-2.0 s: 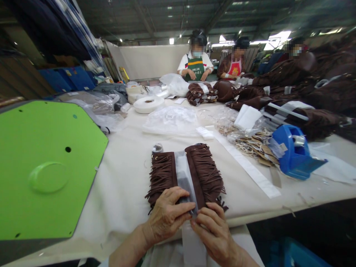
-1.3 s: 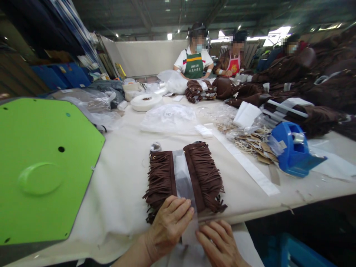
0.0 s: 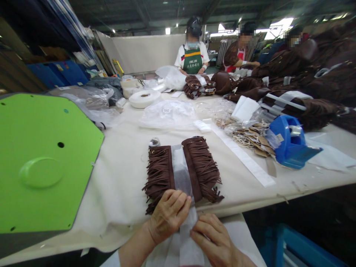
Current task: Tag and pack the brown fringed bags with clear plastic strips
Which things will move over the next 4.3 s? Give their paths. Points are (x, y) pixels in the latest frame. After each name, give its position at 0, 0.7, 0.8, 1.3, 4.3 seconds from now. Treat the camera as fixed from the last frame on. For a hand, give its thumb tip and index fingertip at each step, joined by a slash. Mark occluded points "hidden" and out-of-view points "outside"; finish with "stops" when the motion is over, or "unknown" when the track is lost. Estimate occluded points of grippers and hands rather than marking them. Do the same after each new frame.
clear plastic strip: (184, 188) (183, 184) (182, 180) (180, 171) hidden
left hand: (187, 207)/(192, 200) (185, 216)/(192, 200) (182, 209)/(191, 198) (178, 198)/(177, 185) unknown
right hand: (198, 241)/(190, 236) (195, 214)/(190, 219) (193, 205)/(188, 210) (186, 182)/(188, 190) (235, 176)/(237, 181)

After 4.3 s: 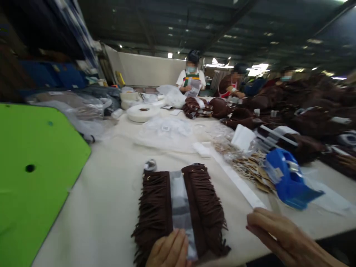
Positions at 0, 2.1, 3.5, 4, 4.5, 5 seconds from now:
brown fringed bag: hidden (178, 211) (177, 169) (175, 170) (174, 170) (170, 167)
clear plastic strip: hidden (177, 207) hidden (173, 171) (173, 169) (174, 166)
plastic-wrapped coiled strap: (150, 165) (150, 165) (157, 170) (158, 170) (158, 166) (160, 168)
right hand: (248, 229)/(250, 236) (193, 231)/(186, 230) (165, 186)/(164, 182) (169, 172)/(171, 174) (172, 178)/(167, 177) unknown

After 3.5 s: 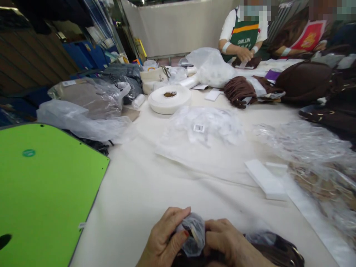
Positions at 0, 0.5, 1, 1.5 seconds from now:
brown fringed bag: (234, 258) (231, 266) outside outside
plastic-wrapped coiled strap: (191, 234) (193, 237) (195, 246) (199, 251)
left hand: (185, 232)/(191, 211) (187, 236)/(194, 229) outside/(198, 247) outside/(202, 254)
right hand: outside/(203, 263) (213, 248)/(220, 264) outside unknown

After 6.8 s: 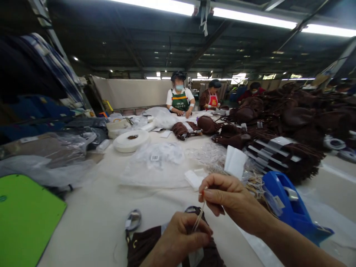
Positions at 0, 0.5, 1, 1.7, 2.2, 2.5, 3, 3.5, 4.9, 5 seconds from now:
brown fringed bag: (172, 251) (172, 251) (172, 251) (172, 251) (172, 251) (172, 251) (166, 243) (168, 241) (157, 252) (156, 252)
hang tag with string: (195, 251) (189, 259) (175, 252) (149, 240) (155, 253) (155, 259) (150, 237) (147, 222) (134, 229) (135, 228)
left hand: (214, 240)/(214, 237) outside/(208, 245) (180, 204)/(185, 212) (152, 209)/(157, 210) (140, 212)/(146, 223) (142, 221)/(149, 234) (119, 234)/(125, 233) (130, 227)/(131, 228) (126, 226)/(126, 227) (126, 227)/(126, 226)
right hand: (201, 193)/(201, 196) (192, 190)/(191, 192) (177, 191)/(170, 191) (147, 221)/(145, 225) (143, 224)/(148, 239) (146, 230)/(148, 239) (143, 206)/(143, 211) (137, 226)/(135, 234) (131, 232)/(127, 241) (130, 232)/(128, 242)

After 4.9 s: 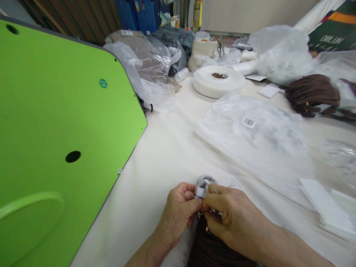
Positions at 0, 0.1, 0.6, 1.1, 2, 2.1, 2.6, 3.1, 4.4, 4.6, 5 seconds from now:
brown fringed bag: (234, 258) (233, 257) (228, 256) (228, 256) (230, 258) (230, 258) (237, 265) (240, 266) outside outside outside
hang tag with string: (217, 213) (217, 212) hidden hidden hidden hidden hidden hidden hidden hidden (229, 218)
left hand: (206, 200)/(201, 195) (206, 200)/(202, 195) (189, 207)/(192, 199) (190, 214)/(196, 224) (180, 213)/(182, 225) (180, 216)/(181, 226) (177, 209)/(180, 216) (185, 215)/(189, 203) (192, 218)/(189, 216) (192, 216)/(188, 215) (191, 215)/(185, 214)
right hand: (210, 211)/(205, 220) (210, 211)/(205, 221) (206, 212)/(202, 222) (205, 211)/(196, 214) (206, 211)/(202, 215) (208, 211)/(202, 212) (199, 212)/(198, 221) (203, 211)/(199, 220) (216, 217)/(211, 223) (215, 216)/(210, 222) (229, 219)/(215, 214)

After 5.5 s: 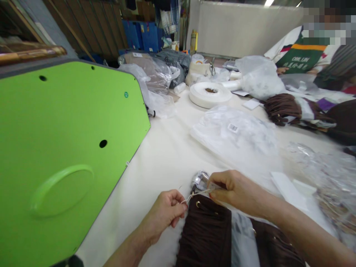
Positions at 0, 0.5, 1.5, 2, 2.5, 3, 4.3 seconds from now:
brown fringed bag: (240, 241) (240, 241) (240, 241) (240, 241) (240, 241) (241, 254) (246, 245)
clear plastic strip: (244, 241) (244, 241) (244, 241) (244, 241) (244, 241) outside hidden
hang tag with string: (218, 191) (215, 231) (189, 221) (165, 212) (145, 224) (147, 221) hidden
left hand: (189, 206)/(185, 207) (191, 211)/(187, 214) outside/(197, 247) (170, 235)/(173, 211) (149, 227)/(147, 218) (202, 187)/(200, 180) (213, 248)/(206, 233)
right hand: (215, 194)/(214, 201) (204, 212)/(203, 207) (191, 215)/(197, 209) (200, 211)/(198, 202) (232, 205)/(225, 202) (220, 222)/(215, 216) (232, 219)/(224, 226)

